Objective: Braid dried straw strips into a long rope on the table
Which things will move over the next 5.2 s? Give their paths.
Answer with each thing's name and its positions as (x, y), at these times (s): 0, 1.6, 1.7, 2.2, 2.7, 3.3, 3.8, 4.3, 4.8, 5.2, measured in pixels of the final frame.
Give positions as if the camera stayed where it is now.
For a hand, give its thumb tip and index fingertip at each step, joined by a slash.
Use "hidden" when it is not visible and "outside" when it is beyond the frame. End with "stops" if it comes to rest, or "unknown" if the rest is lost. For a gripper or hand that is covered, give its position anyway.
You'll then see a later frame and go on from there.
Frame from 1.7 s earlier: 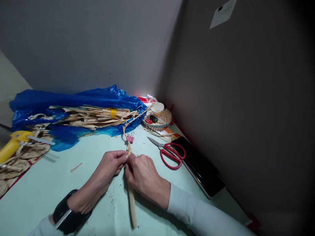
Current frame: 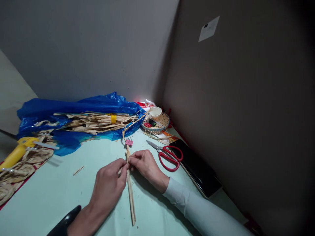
left hand: (128, 165)/(130, 172) (132, 160)/(129, 167) (133, 160)/(128, 166) (132, 161)/(129, 166) (132, 162)/(129, 165) (129, 162)/(128, 170) (128, 171)/(130, 177) (128, 160)/(127, 167) (135, 161)/(129, 169) (132, 162)/(127, 172)
right hand: (128, 160)/(128, 167) (132, 172)/(130, 170) (132, 176)/(128, 171) (131, 158)/(129, 162) (128, 161)/(129, 170) (129, 162)/(130, 167) (130, 162)/(130, 166) (131, 161)/(132, 164) (134, 164)/(132, 171) (138, 162)/(137, 169)

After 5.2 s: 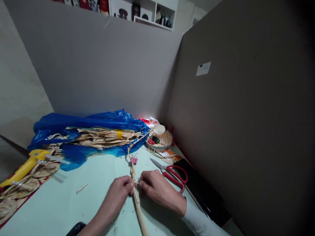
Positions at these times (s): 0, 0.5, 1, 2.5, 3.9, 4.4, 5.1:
wide dried husk leaf: hidden hidden hidden (119, 137) (135, 122) (131, 125) (121, 128)
right hand: (143, 182)/(142, 190) (124, 138)/(124, 139) (117, 145)/(117, 140) (121, 137)/(121, 133) (131, 126)/(132, 122) (126, 124)/(128, 122) (119, 125)/(118, 123)

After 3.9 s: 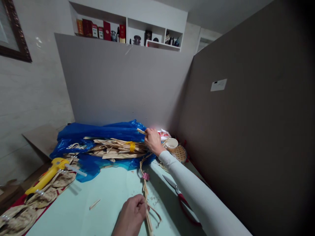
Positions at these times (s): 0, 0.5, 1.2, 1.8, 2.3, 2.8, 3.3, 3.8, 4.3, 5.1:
braided straw rope: (145, 189) (145, 189) (145, 189) (145, 189) (144, 189) (143, 195) (144, 177) (145, 176) (145, 176) (146, 181)
wide dried husk leaf: (147, 134) (143, 137) (134, 140) (134, 135) (144, 129) (167, 201) (168, 226) (166, 228) (167, 220) (168, 231)
left hand: (148, 202)/(143, 210) (147, 202)/(143, 211) (146, 200)/(141, 209) (146, 200)/(142, 209) (147, 200)/(145, 211) (147, 200)/(144, 195) (150, 201)/(148, 196) (156, 203)/(147, 217) (154, 203)/(146, 215) (155, 205)/(147, 216)
right hand: (143, 139)/(144, 135) (138, 137)/(140, 134) (132, 137)/(131, 135) (134, 130)/(133, 132) (139, 119)/(135, 129) (154, 191)/(158, 189) (157, 202)/(163, 208) (156, 204)/(165, 213) (163, 191)/(172, 205) (160, 208)/(168, 213)

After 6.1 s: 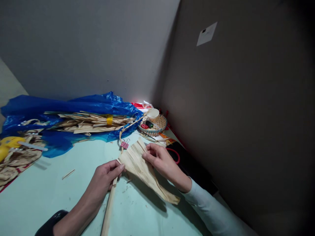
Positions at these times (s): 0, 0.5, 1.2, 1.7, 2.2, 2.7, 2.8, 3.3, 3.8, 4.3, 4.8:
braided straw rope: (122, 148) (121, 146) (121, 147) (122, 149) (122, 150) (123, 154) (123, 154) (123, 154) (121, 156) stops
wide dried husk leaf: (145, 173) (136, 184) (137, 185) (136, 190) (136, 192) (237, 137) (250, 113) (170, 139) (172, 140) stops
narrow dried husk strip: hidden hidden hidden hidden hidden (137, 200) (137, 201) (137, 198) (138, 172) (143, 180) (129, 160)
left hand: (129, 165)/(120, 176) (131, 166)/(125, 174) (131, 170)/(132, 170) (129, 171)/(132, 172) (129, 172)/(132, 174) (132, 168)/(132, 175) (132, 169)/(131, 175) (132, 169)/(128, 177) (128, 164)/(128, 171) (125, 161)/(122, 156) (124, 162)/(121, 160)
right hand: (143, 156)/(146, 157) (137, 163)/(139, 163) (128, 169)/(129, 162) (130, 170)/(128, 172) (129, 172)/(127, 172) (239, 109)/(227, 113) (250, 104)/(247, 103) (172, 143)/(165, 142) (140, 180)/(134, 185) (134, 159)/(133, 178) (127, 165)/(127, 174)

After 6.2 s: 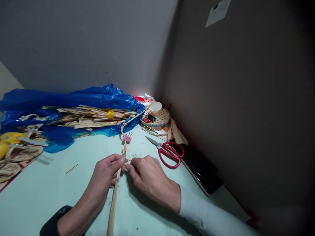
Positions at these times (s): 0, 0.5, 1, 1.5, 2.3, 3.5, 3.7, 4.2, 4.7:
narrow dried husk strip: (128, 166) (130, 162) (129, 166) (132, 165) (158, 206) (145, 219) (145, 223) (112, 210) (118, 213)
left hand: (130, 156)/(126, 166) (130, 156)/(126, 166) (131, 159)/(125, 169) (132, 157)/(127, 165) (132, 159)/(129, 165) (131, 160)/(132, 159) (132, 159)/(132, 159) (131, 162)/(130, 158) (132, 161)/(128, 156)
right hand: (130, 164)/(134, 173) (130, 165)/(130, 173) (135, 175)/(131, 176) (136, 167)/(136, 176) (132, 161)/(134, 171) (125, 169)/(123, 175) (123, 173)/(120, 178) (124, 161)/(122, 161) (128, 164)/(123, 158)

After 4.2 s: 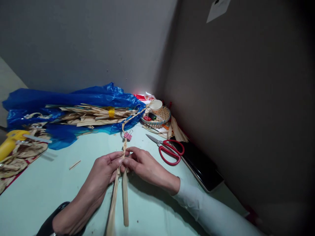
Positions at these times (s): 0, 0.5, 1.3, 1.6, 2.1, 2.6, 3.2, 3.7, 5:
narrow dried husk strip: (113, 203) (119, 207) (110, 203) (108, 203) hidden hidden hidden hidden hidden
left hand: (131, 159)/(130, 155) (132, 158)/(128, 153) (129, 161)/(128, 157) (126, 160)/(126, 166) (134, 175)/(138, 169) (134, 158)/(131, 164) (132, 162)/(130, 173) (130, 161)/(130, 169) (126, 176)/(131, 178)
right hand: (125, 158)/(123, 157) (129, 161)/(123, 155) (129, 159)/(128, 166) (128, 159)/(128, 166) (130, 159)/(131, 165) (130, 160)/(129, 166) (130, 167)/(130, 174) (132, 159)/(131, 164) (128, 163)/(131, 173)

